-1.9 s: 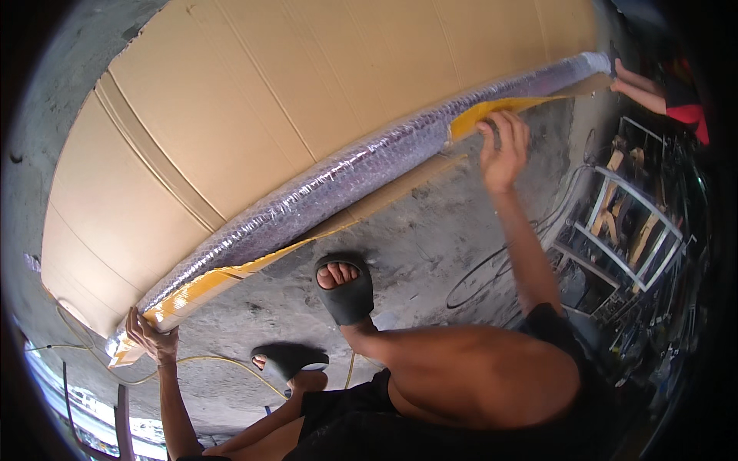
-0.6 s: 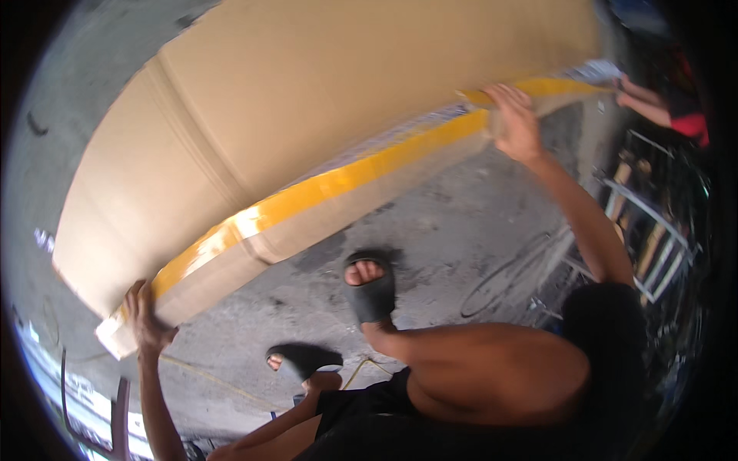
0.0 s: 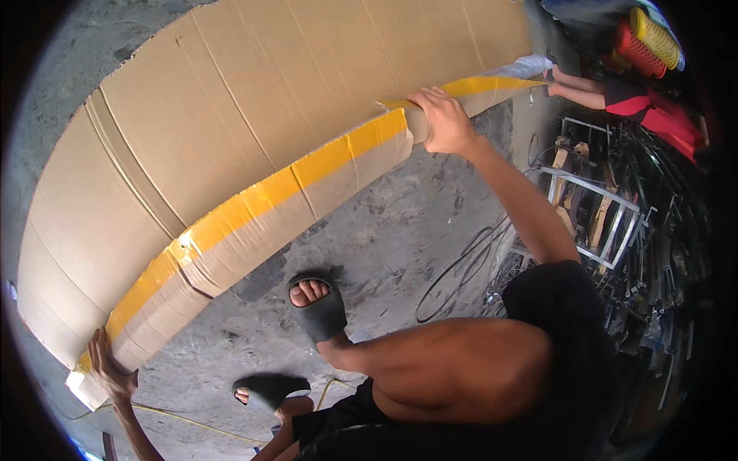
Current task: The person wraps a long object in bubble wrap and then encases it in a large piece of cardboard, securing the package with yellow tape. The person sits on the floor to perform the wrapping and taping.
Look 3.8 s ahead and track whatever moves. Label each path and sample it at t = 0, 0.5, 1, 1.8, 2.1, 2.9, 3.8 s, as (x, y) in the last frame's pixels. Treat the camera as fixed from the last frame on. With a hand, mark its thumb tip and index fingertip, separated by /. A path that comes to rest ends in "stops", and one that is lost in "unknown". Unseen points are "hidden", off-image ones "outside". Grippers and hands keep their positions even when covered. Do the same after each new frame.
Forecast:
large cardboard sheet with yellow tape: (254, 133) (249, 138) (195, 175) (183, 185) (189, 174) (212, 152) (207, 143)
left hand: (128, 356)/(99, 328) (116, 360)/(99, 323) (122, 366)/(104, 321) (121, 364)/(107, 323) (119, 365)/(104, 322) (119, 346)/(91, 329) (112, 352)/(89, 327)
right hand: (425, 130)/(410, 99) (429, 131)/(407, 104) (435, 127)/(414, 96) (419, 135)/(425, 94) (412, 135)/(422, 91) (421, 124)/(414, 91) (416, 114)/(408, 82)

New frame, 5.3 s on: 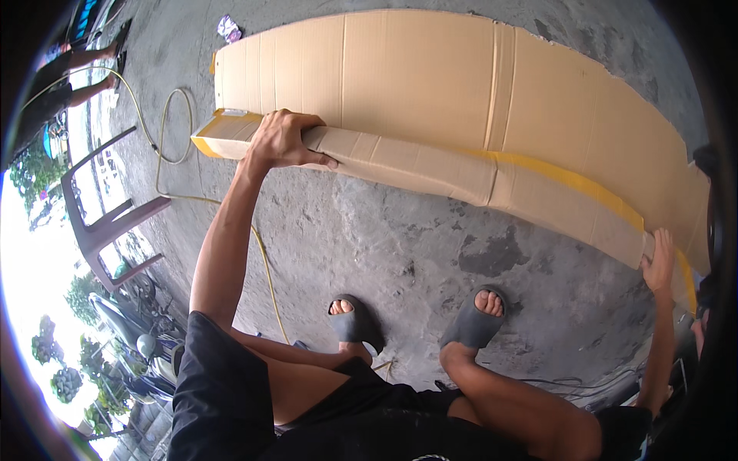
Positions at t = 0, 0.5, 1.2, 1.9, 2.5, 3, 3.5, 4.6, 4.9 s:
large cardboard sheet with yellow tape: (496, 133) (573, 163) (612, 186) (639, 194) (639, 194) (679, 223) (688, 232) (698, 247) (698, 244)
left hand: (330, 167)/(322, 125) (298, 177)/(297, 129) (530, 391)/(533, 364) (597, 241)/(613, 221) (607, 253)/(615, 221) (603, 249)/(615, 213) (664, 296)/(679, 270) (671, 284)/(672, 279) (674, 282)/(674, 279)
right hand: (642, 254)/(654, 225) (618, 263)/(636, 235) (609, 256)/(626, 224) (668, 302)/(684, 283) (680, 301)/(694, 293) (679, 292)/(697, 278) (677, 295)/(691, 275) (699, 301)/(701, 301) (704, 287)/(704, 285)

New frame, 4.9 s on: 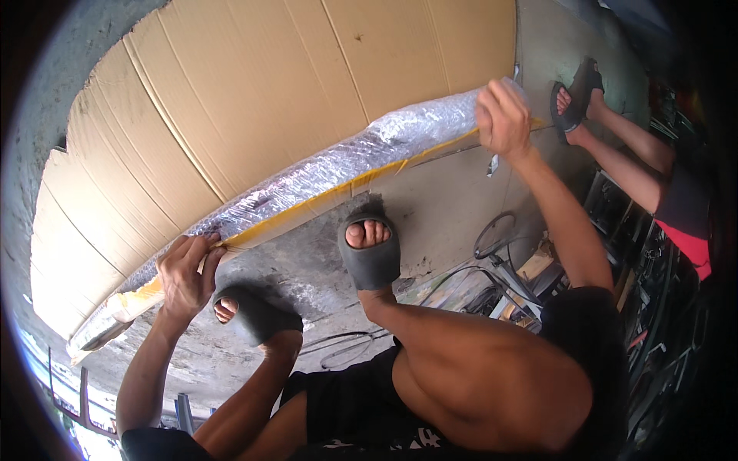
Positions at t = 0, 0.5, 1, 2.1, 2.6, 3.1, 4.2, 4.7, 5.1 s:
large cardboard sheet with yellow tape: (236, 121) (231, 139) (219, 141) (172, 168) (176, 163) (161, 164) (191, 115) (223, 85) (208, 96)
long bubble-wrapped object: (294, 184) (265, 204) (286, 155) (55, 296) (52, 303) (52, 313) (33, 271) (30, 254) (38, 277)
left hand: (217, 246)/(213, 241) (248, 257)/(229, 235) (274, 214)/(252, 184) (280, 223)/(240, 155) (266, 214)/(226, 177) (270, 201)/(222, 168) (243, 180)/(213, 143) (246, 173)/(203, 142) (253, 189)/(206, 139)
right hand: (473, 105)/(478, 98) (464, 88)/(468, 90) (458, 88)/(466, 87) (416, 131)/(402, 103) (421, 126)/(394, 87) (410, 101)/(421, 49) (381, 75)/(402, 47) (484, 40)/(483, 30) (481, 37)/(485, 37)

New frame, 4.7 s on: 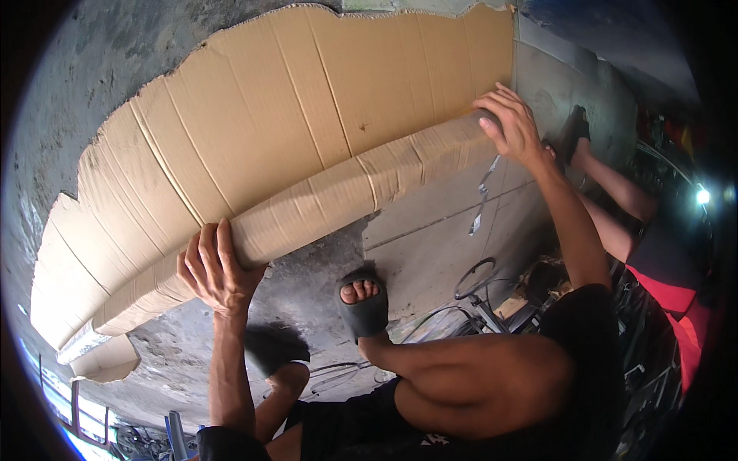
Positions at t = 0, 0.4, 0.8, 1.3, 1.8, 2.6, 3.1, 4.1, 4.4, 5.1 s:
large cardboard sheet with yellow tape: (236, 161) (220, 166) (203, 196) (167, 226) (171, 226) (159, 219) (126, 247) (107, 265) (108, 271) (117, 256)
long bubble-wrapped object: (78, 342) (80, 348) (83, 360) (86, 359) (84, 363) (74, 352) (83, 356) hidden hidden hidden
left hand: (257, 241)/(220, 217) (262, 253)/(222, 214) (266, 270)/(239, 227) (280, 270)/(248, 223) (272, 274)/(242, 225) (232, 252)/(217, 225) (232, 256)/(209, 239) (90, 303)/(108, 346) (95, 303)/(108, 345) (93, 297)/(99, 329)
right hand: (480, 119)/(480, 105) (477, 112)/(480, 110) (451, 187)/(450, 134) (453, 184)/(445, 131) (390, 193)/(362, 157) (374, 212)/(335, 157) (274, 241)/(231, 208) (291, 236)/(247, 202) (288, 234)/(243, 202) (174, 282)/(141, 263)

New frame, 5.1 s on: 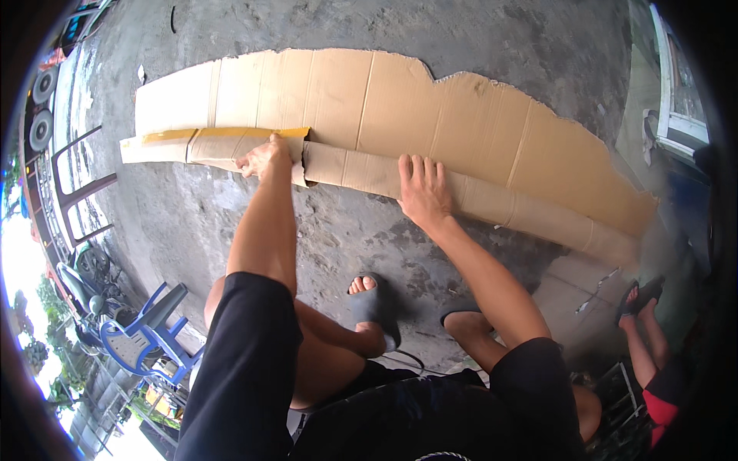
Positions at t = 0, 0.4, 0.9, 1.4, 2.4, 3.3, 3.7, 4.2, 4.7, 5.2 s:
large cardboard sheet with yellow tape: (363, 133) (361, 132) (341, 126) (349, 136) (352, 145) (342, 145) (381, 147) (359, 139) (403, 160) (438, 165)
left hand: (275, 135)/(242, 162) (271, 205)/(239, 172) (268, 181)/(250, 148) (257, 182)/(254, 140) (250, 150)/(236, 158) (266, 178)/(258, 156) (267, 181)/(259, 155) (265, 184)/(267, 150) (258, 187)/(260, 153) (251, 187)/(254, 153)
right hand: (403, 194)/(406, 157) (402, 193)/(407, 157) (414, 193)/(408, 165) (404, 207)/(414, 166) (409, 217)/(405, 203) (405, 228)/(408, 201) (386, 219)/(409, 187) (382, 204)/(413, 170) (530, 263)/(555, 229) (565, 269)/(572, 236)

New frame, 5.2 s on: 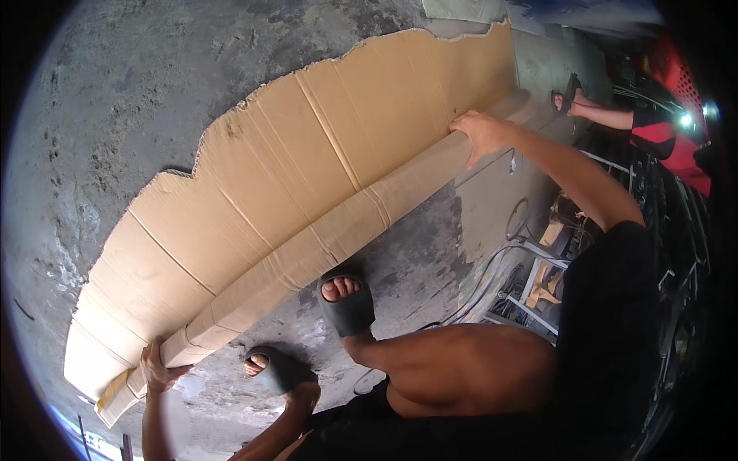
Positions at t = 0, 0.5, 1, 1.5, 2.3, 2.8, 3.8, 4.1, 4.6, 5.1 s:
large cardboard sheet with yellow tape: (277, 213) (259, 214) (179, 280) (142, 310) (124, 338) (127, 336) (121, 347) (120, 346) (139, 320) (147, 312)
left hand: (192, 368)/(163, 344) (187, 369)/(164, 338) (198, 359)/(173, 327) (188, 356)/(169, 318) (128, 402)/(112, 382) (122, 405)/(102, 387) (119, 408)/(101, 391) (120, 409)/(101, 391) (118, 407)/(98, 386) (155, 401)/(131, 372)
right hand: (472, 168)/(453, 130) (477, 159)/(453, 130) (263, 318)/(241, 296) (188, 338)/(187, 309) (191, 329)/(187, 302) (191, 328)/(187, 304) (197, 330)/(198, 295) (201, 328)/(200, 293) (203, 326)/(193, 305) (186, 331)/(193, 308)

